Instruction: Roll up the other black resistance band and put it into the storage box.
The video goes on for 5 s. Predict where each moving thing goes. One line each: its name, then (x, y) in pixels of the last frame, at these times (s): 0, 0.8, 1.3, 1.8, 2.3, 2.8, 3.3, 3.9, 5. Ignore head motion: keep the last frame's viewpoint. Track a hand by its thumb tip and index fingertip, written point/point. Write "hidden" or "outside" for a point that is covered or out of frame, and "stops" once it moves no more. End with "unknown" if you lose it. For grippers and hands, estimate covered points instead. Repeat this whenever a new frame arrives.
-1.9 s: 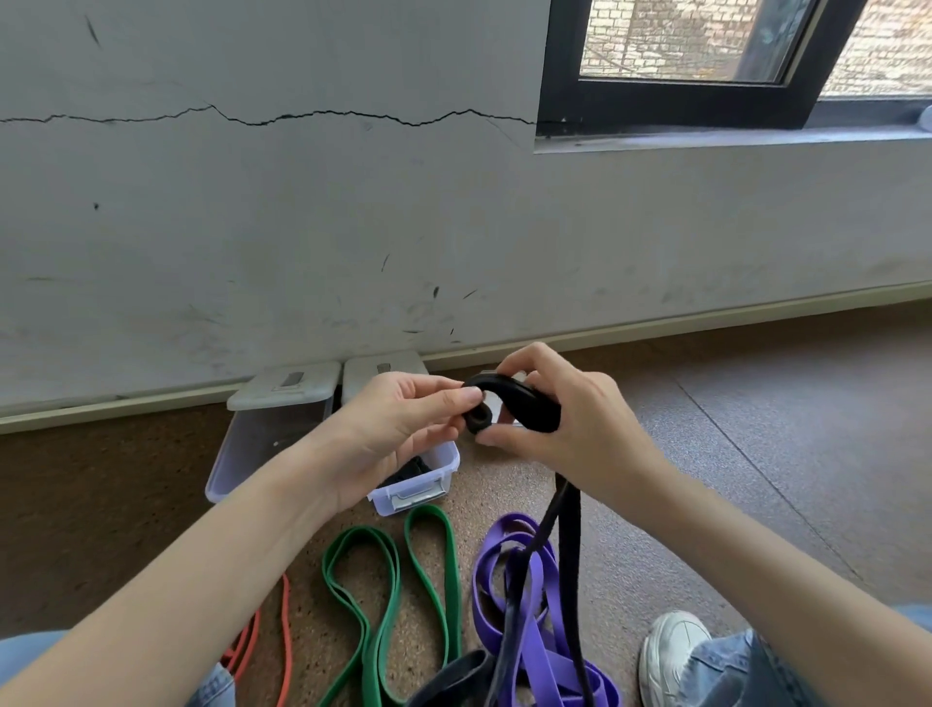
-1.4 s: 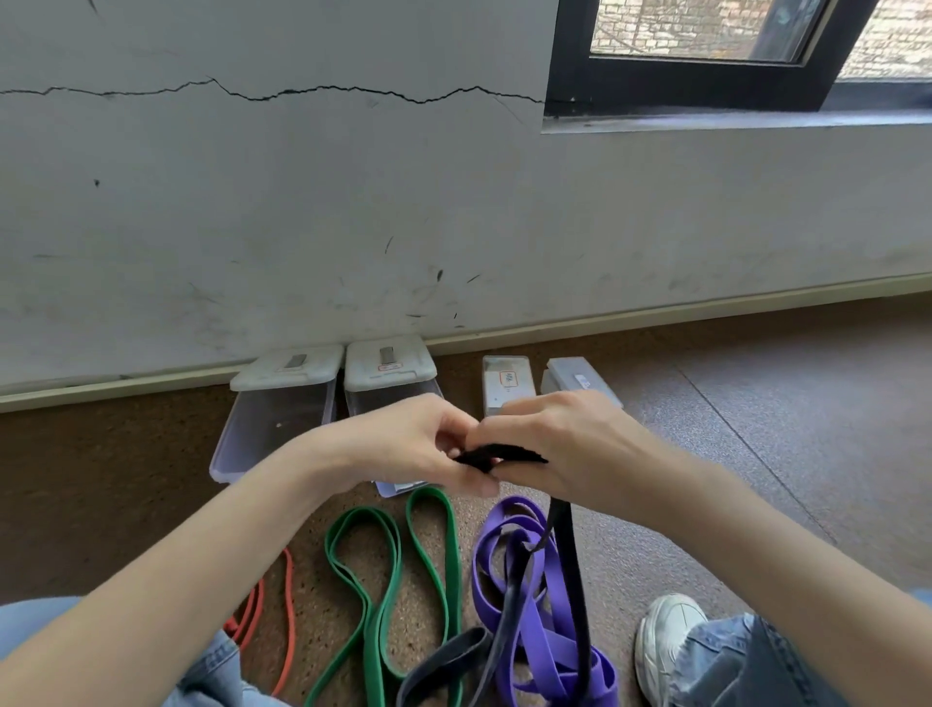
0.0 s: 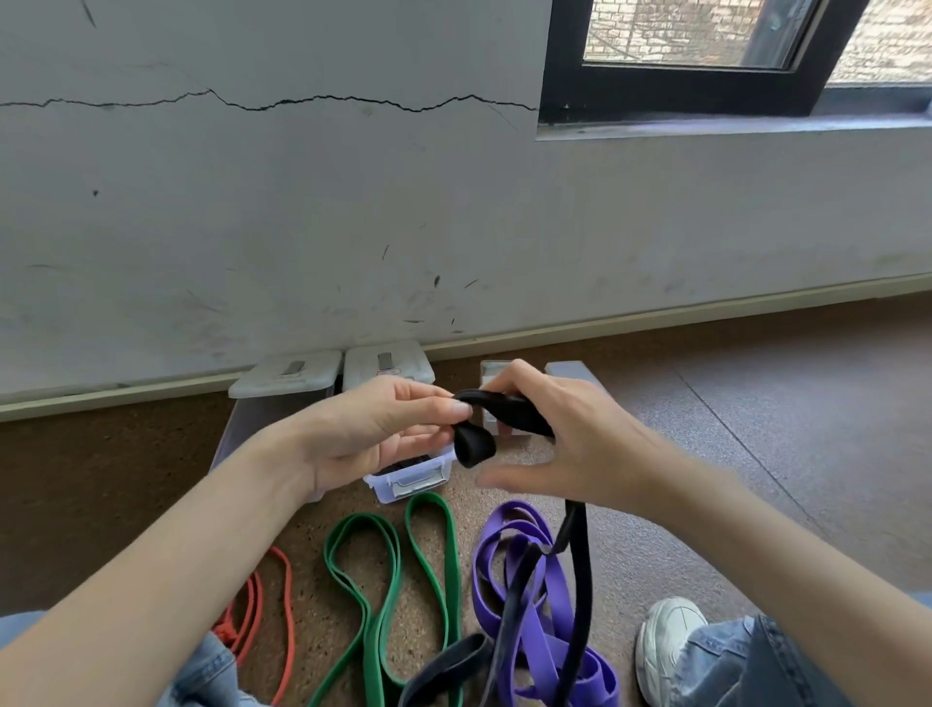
black resistance band: (571, 518) (551, 512) (494, 470) (513, 449) (523, 472) (510, 462) (512, 430) (491, 409) (497, 426)
left hand: (471, 414)/(484, 418) (498, 451)/(505, 444) (467, 366)/(469, 358) (466, 340)/(465, 330) (485, 408)/(486, 383) (460, 386)/(460, 372) (485, 448)/(490, 415) (472, 390)/(477, 374) (472, 407)/(467, 390)
right hand: (470, 474)/(481, 406) (487, 444)/(462, 417) (483, 403)/(501, 387) (493, 358)/(485, 340) (488, 399)/(480, 377) (484, 421)/(495, 393) (506, 420)/(485, 385) (486, 388)/(497, 358) (491, 389)/(475, 361)

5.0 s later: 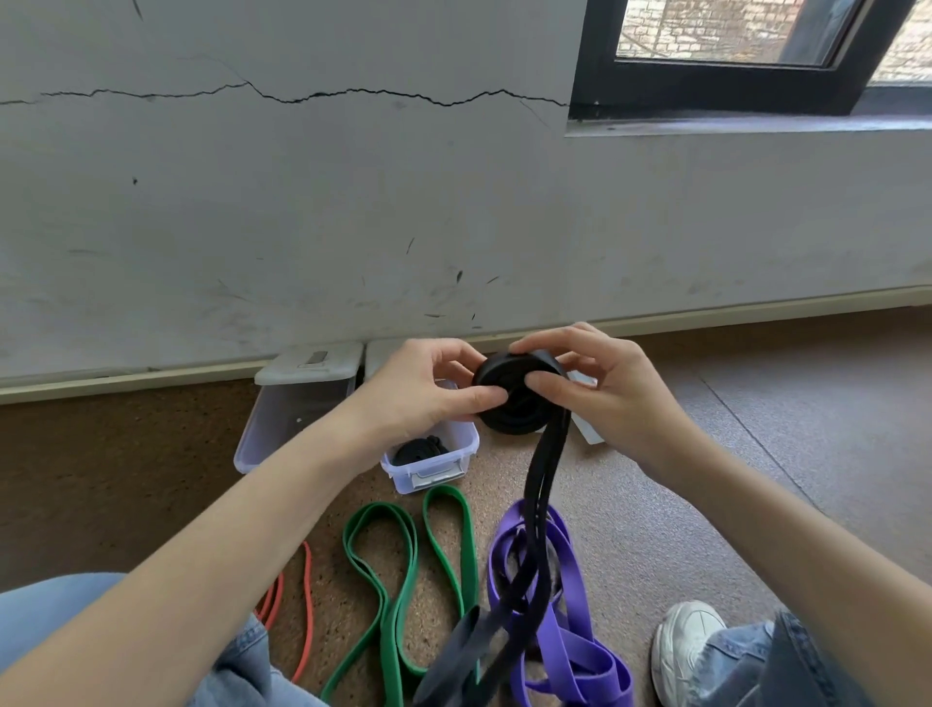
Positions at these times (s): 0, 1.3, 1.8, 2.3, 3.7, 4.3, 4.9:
black resistance band: (530, 415) (514, 370) (522, 389) (516, 394) (518, 364) (490, 339) (506, 428)
left hand: (504, 397)/(500, 379) (487, 344)/(494, 336) (524, 421)/(525, 396) (500, 410)/(509, 368) (506, 366)/(514, 355) (468, 322)/(474, 307) (502, 402)/(510, 378)
right hand: (525, 379)/(511, 350) (545, 372)/(557, 338) (544, 348)/(535, 321) (541, 391)/(558, 362) (552, 350)/(568, 329) (538, 366)/(560, 338) (536, 407)/(531, 366)

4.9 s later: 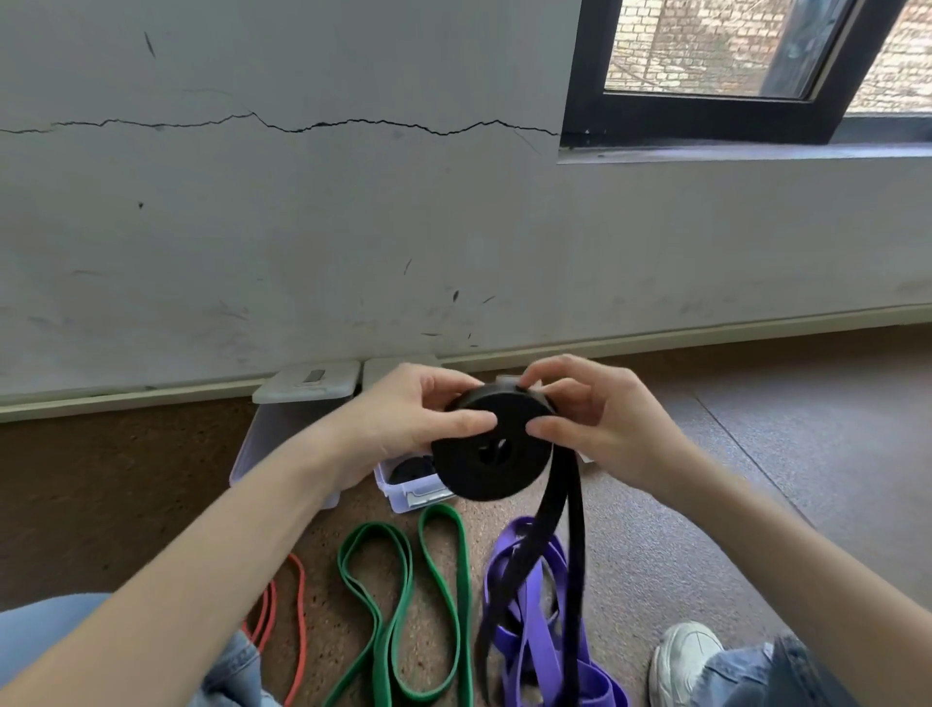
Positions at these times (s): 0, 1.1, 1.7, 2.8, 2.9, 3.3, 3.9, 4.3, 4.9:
black resistance band: (498, 448) (499, 415) (460, 409) (476, 459) (456, 452) (433, 440) (410, 437) (403, 463) (407, 460)
left hand: (494, 422)/(501, 399) (480, 412)/(494, 404) (437, 363)/(461, 374) (460, 411)/(463, 398) (444, 408)/(447, 399) (416, 413)/(415, 409) (386, 454)/(376, 436) (385, 469)/(381, 444) (387, 511)/(391, 491)
right hand: (527, 427)/(522, 387) (547, 388)/(531, 360) (509, 408)/(514, 392) (483, 443)/(490, 387) (444, 500)/(474, 394) (419, 485)/(450, 396) (409, 466)/(421, 420) (409, 493)/(420, 436) (455, 471)/(450, 455)

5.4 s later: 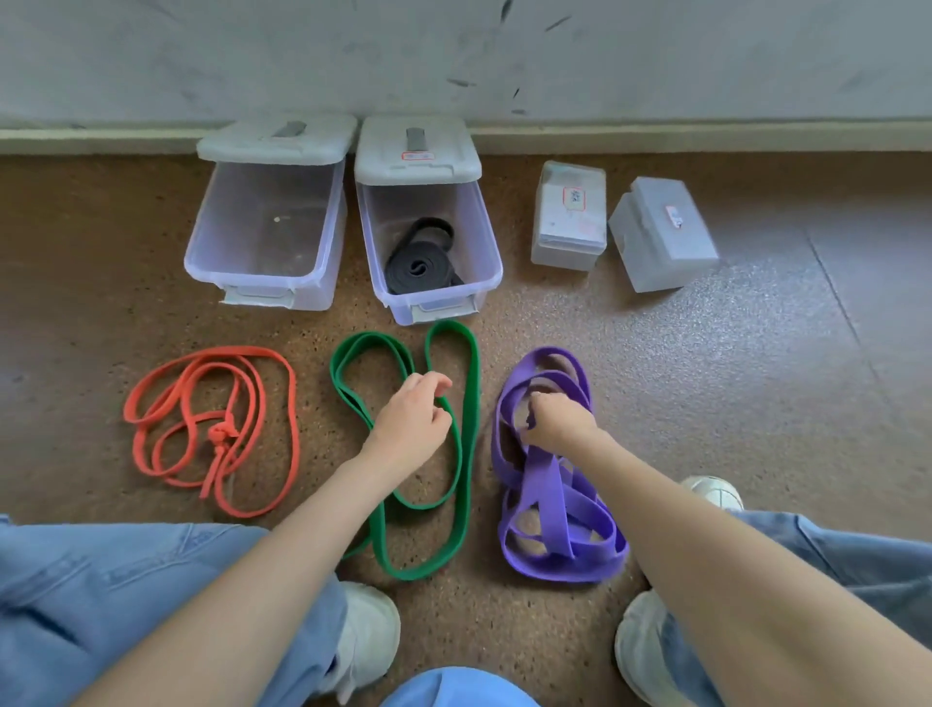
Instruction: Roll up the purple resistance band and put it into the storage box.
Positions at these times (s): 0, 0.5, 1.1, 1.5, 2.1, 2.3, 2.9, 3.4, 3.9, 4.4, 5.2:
purple resistance band: (550, 474) (573, 406) (506, 351) (516, 383) (514, 360) (586, 384) (474, 391) (494, 276) (488, 401) (542, 394) (529, 420)
left hand: (438, 402)/(450, 379) (684, 410)/(674, 361) (879, 249)/(871, 106) (583, 360)/(588, 337) (644, 316)/(692, 274) (587, 308)/(604, 300) (662, 293)/(690, 273) (614, 229)/(606, 236) (598, 315)/(596, 298) (569, 146)/(551, 128) (579, 283)/(543, 270)
right hand: (522, 433)/(533, 412) (542, 263)/(594, 274) unknown

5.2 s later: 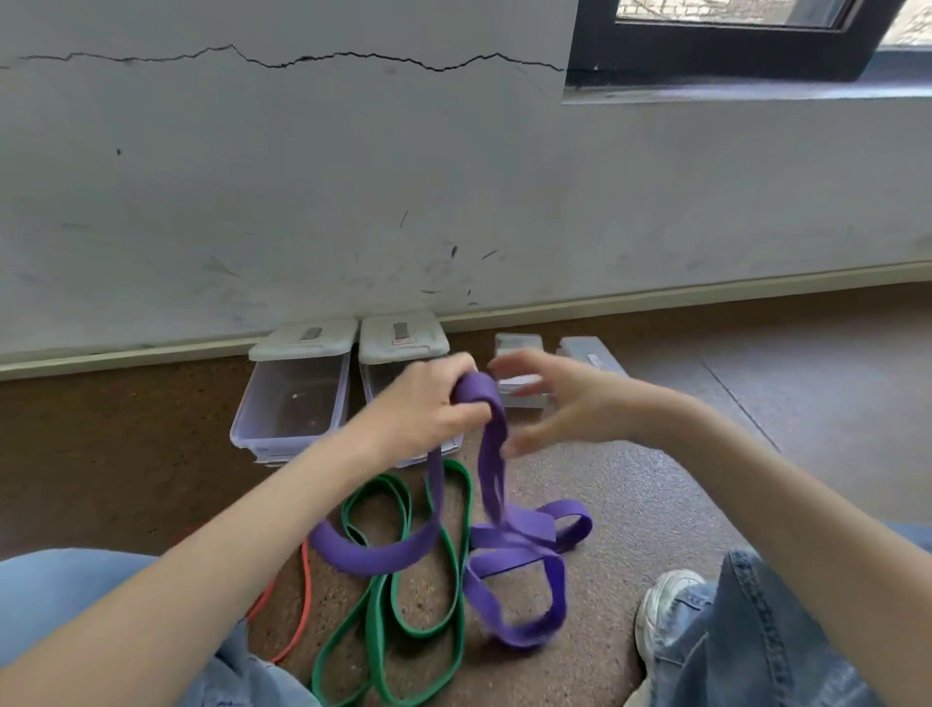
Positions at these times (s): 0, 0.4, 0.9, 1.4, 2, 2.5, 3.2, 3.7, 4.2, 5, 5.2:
purple resistance band: (492, 503) (551, 453) (527, 501) (533, 521) (541, 520) (532, 514) (521, 498) (517, 504) (518, 492) (495, 493) (479, 468)
left hand: (490, 403)/(469, 398) (437, 419)/(428, 417) (481, 426)/(479, 416) (485, 424)/(488, 401) (493, 388)/(478, 366) (466, 385)/(475, 374) (471, 359)/(491, 354) (475, 401)/(486, 375) (474, 376)/(485, 363) (475, 388)/(472, 360) (455, 321)/(465, 313)
right hand: (498, 456)/(486, 389) (544, 333)/(533, 327) (508, 401)/(496, 353) (484, 404)/(467, 384) (492, 365)/(496, 350) (475, 397)/(475, 369) (488, 370)/(480, 327) (482, 397)/(453, 366) (483, 386)/(493, 357) (474, 393)/(482, 352) (460, 362)/(483, 345)

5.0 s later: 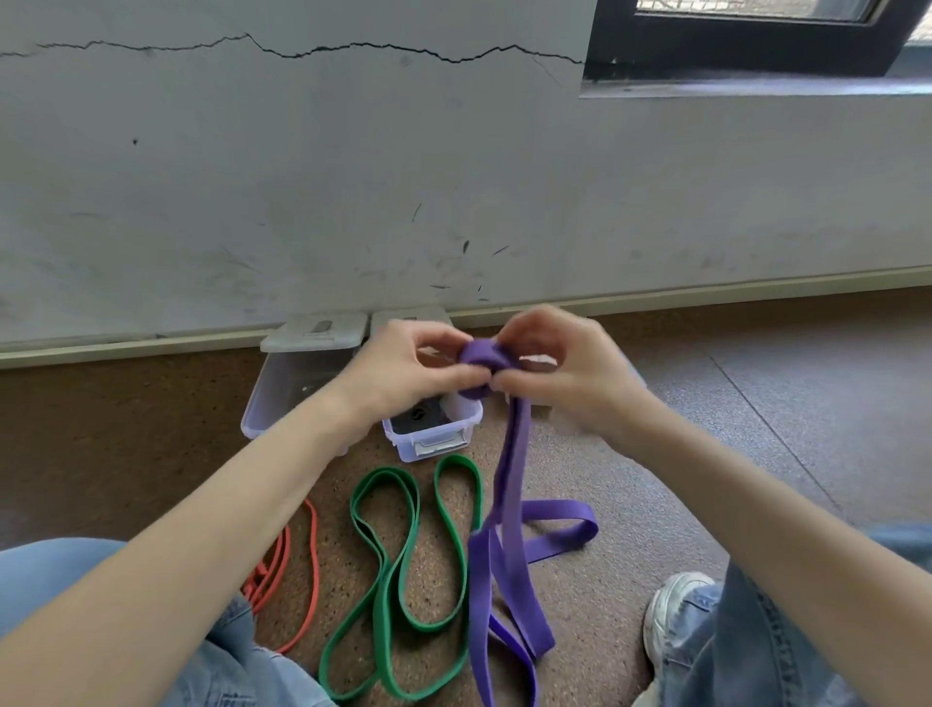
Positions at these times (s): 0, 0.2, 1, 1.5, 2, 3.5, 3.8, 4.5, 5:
purple resistance band: (510, 488) (495, 463) (513, 447) (507, 455) (505, 421) (494, 408) (501, 417) (497, 368) (497, 358)
left hand: (491, 382)/(488, 354) (473, 313)/(482, 305) (492, 371)/(494, 341) (489, 376)/(487, 335) (482, 321)/(478, 308) (478, 344)/(473, 327) (484, 406)/(497, 391) (472, 341)/(487, 322) (470, 344)/(477, 311)
right hand: (489, 387)/(498, 346) (478, 355)/(500, 339) (491, 362)/(498, 324) (498, 369)/(506, 342) (475, 356)/(497, 334) (499, 364)/(527, 343) (504, 387)/(496, 355) (503, 365)/(524, 345) (509, 338)/(532, 300)

